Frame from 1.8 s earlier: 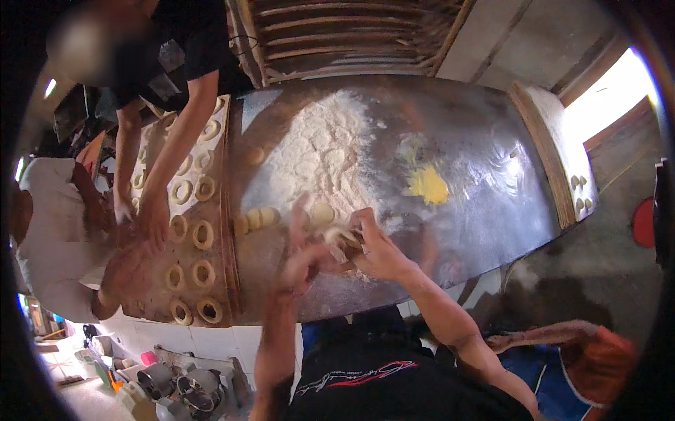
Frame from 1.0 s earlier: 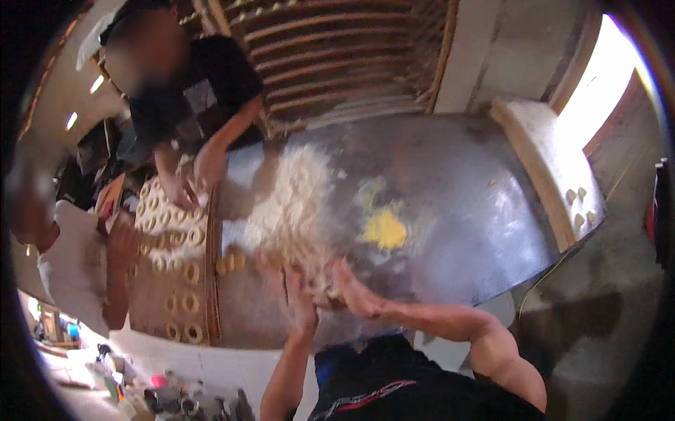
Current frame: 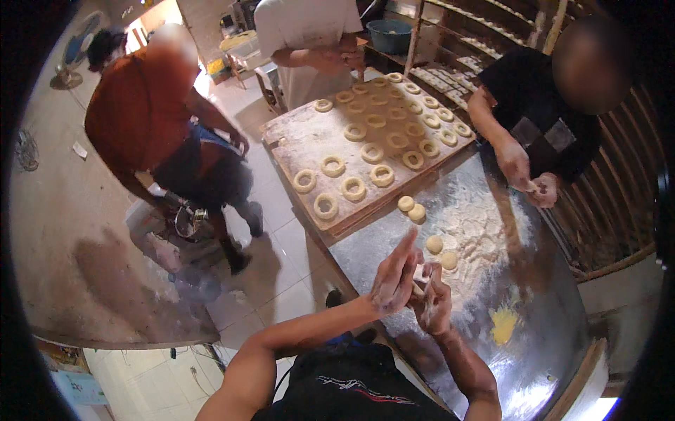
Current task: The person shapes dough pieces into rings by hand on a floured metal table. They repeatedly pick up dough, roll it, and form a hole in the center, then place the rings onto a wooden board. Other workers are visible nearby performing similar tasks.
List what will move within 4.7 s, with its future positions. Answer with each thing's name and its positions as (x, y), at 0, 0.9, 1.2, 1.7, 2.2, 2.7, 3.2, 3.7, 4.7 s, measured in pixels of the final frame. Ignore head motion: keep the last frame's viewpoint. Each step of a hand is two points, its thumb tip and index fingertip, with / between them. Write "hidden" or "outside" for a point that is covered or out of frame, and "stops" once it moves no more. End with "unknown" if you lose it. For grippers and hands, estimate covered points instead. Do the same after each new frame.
dough piece shaped into a ring: (421, 278) (288, 162) (294, 165) (292, 161) stops
dough piece shaped into a ring: (448, 259) (448, 259) (448, 259) (448, 259) (448, 259) (445, 271) (442, 283) (457, 281) (447, 297)
left hand: (417, 262)/(410, 228) (277, 141)/(277, 134) (295, 158)/(291, 150) (292, 175)/(291, 164) (395, 301)/(405, 289) (443, 261)/(443, 248) (452, 285)/(454, 267) (449, 281)/(471, 252) (428, 259)/(418, 236)
right hand: (441, 263)/(427, 271) (299, 147)/(299, 141) (384, 167)/(385, 160) (351, 207)/(357, 194) (419, 307)/(422, 307) (450, 361)/(453, 362) (450, 290)/(452, 287) (455, 286)/(471, 276) (468, 305)/(465, 287)

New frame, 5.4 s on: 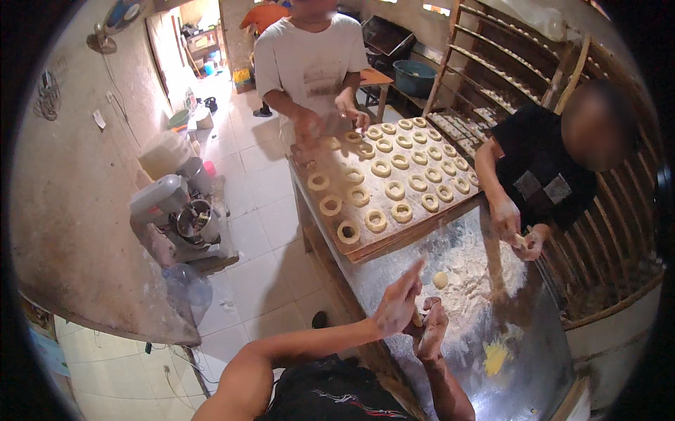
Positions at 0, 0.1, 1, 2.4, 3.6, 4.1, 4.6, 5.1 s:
dough piece shaped into a ring: (420, 317) (414, 302) (327, 181) (327, 162) stops
left hand: (415, 282)/(417, 254) (410, 280)/(413, 250) (321, 173)/(319, 164) (397, 304)/(397, 297) (399, 284)/(400, 269) (401, 285)/(400, 272) (377, 269)/(378, 260) (381, 261)/(378, 251)
right hand: (442, 299)/(428, 303) (438, 288)/(423, 295) (325, 173)/(332, 165) (474, 405)/(477, 404) (460, 354)/(464, 355) (464, 361)/(466, 362) (453, 412)/(451, 414) (453, 404)/(451, 408)

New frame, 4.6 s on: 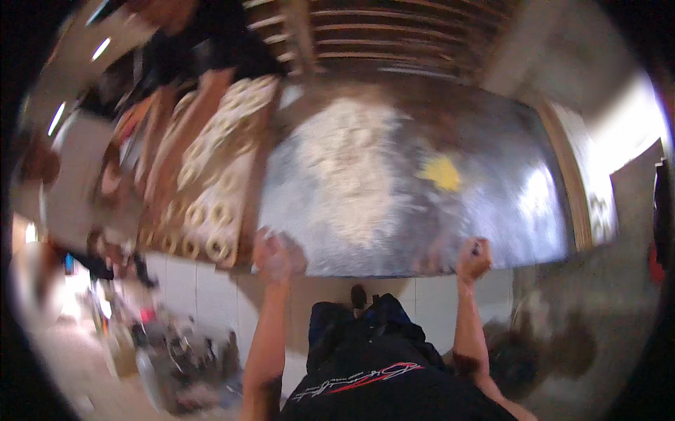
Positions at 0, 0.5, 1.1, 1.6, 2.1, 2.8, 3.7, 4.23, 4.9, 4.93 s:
left hand: (273, 235)/(267, 229) (264, 230)/(257, 225) (266, 243)/(264, 230) (271, 236)/(265, 234) (276, 236)/(271, 232) (278, 236)/(275, 236) (285, 234)/(280, 232) (244, 287)/(237, 284) (208, 243)/(198, 241) (209, 241)/(199, 241)
right hand: (471, 241)/(472, 243) (461, 239)/(464, 243) (456, 240)/(458, 250) (456, 241)/(458, 251) (458, 240)/(459, 248) (458, 239)/(459, 246) (466, 234)/(468, 238) (373, 225)/(377, 220) (217, 208)/(215, 198) (214, 209)/(212, 197)

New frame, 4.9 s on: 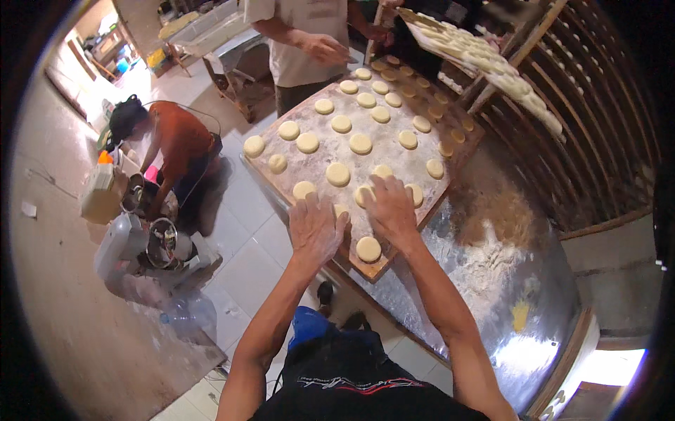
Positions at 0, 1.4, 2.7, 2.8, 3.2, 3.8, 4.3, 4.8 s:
dough piece shaped into a ring: (368, 248) (368, 248) (470, 315) (468, 316) (480, 320) (485, 300) (480, 307) (474, 322)
dough piece shaped into a ring: (340, 214) (446, 273) stops
round flat dough piece: (365, 196) (476, 283) stops
left hand: (339, 219)/(326, 207) (468, 287)/(475, 273) (462, 306)/(467, 297) (462, 312)/(466, 302) (480, 321)/(481, 309) (479, 304)/(493, 274) (466, 279)/(456, 255) (468, 291)/(464, 268)
right hand: (373, 198)/(378, 184) (480, 300)/(485, 290) (493, 333)/(500, 329) (490, 335)/(496, 330) (480, 325)/(482, 315) (479, 299)/(498, 285) (488, 316)/(493, 289) (508, 315)/(481, 301)

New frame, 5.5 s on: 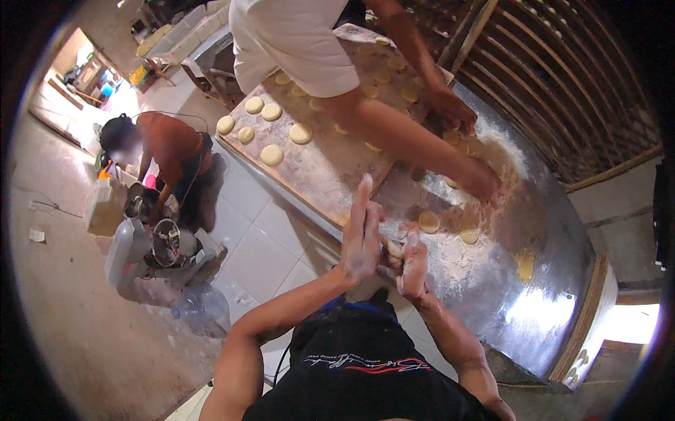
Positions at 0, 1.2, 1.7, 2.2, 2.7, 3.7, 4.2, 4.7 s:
dough piece shaped into a ring: (393, 249) (337, 195) stops
dough piece shaped into a ring: (428, 221) (428, 221) (446, 247) (461, 236) (448, 234) (471, 278) (447, 284) (414, 254)
left hand: (375, 214)/(363, 182) (405, 210)/(400, 189) (443, 248)/(439, 228) (449, 231)/(463, 192) (435, 195)/(421, 165) (467, 272)/(478, 259) (439, 247)/(431, 214) (406, 225)/(409, 199)
right hand: (408, 232)/(396, 228) (457, 272)/(466, 261) (457, 250)/(459, 241) (453, 239)/(468, 226) (441, 245)/(456, 220) (492, 272)/(473, 267) (466, 265)/(456, 261) (458, 247)/(426, 241)

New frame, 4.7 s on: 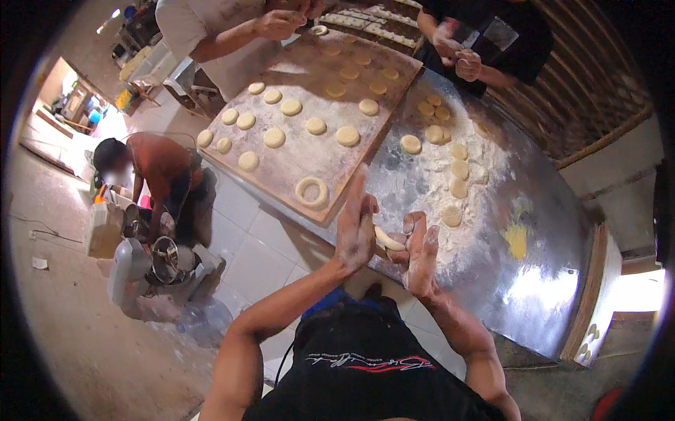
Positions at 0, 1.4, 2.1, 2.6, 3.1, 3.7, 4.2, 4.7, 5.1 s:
dough piece shaped into a ring: (388, 240) (331, 165) stops
dough piece shaped into a ring: (347, 136) (347, 136) (418, 210) (451, 251) (466, 240) (439, 224) (439, 259) (401, 226) (351, 133)
left hand: (376, 211)/(374, 185) (322, 130)/(321, 113) (358, 171)/(351, 149) (444, 254)/(442, 244) (453, 234)/(469, 190) (422, 204)/(427, 193) (432, 246)/(427, 241) (394, 206)/(389, 205) (332, 93)/(326, 89)
right hand: (431, 228)/(401, 226) (359, 141)/(368, 125) (417, 207)/(431, 196) (460, 257)/(466, 250) (457, 240)/(471, 229) (444, 234)/(445, 212) (453, 230)/(437, 234) (404, 201)/(397, 197) (381, 121)/(389, 104)

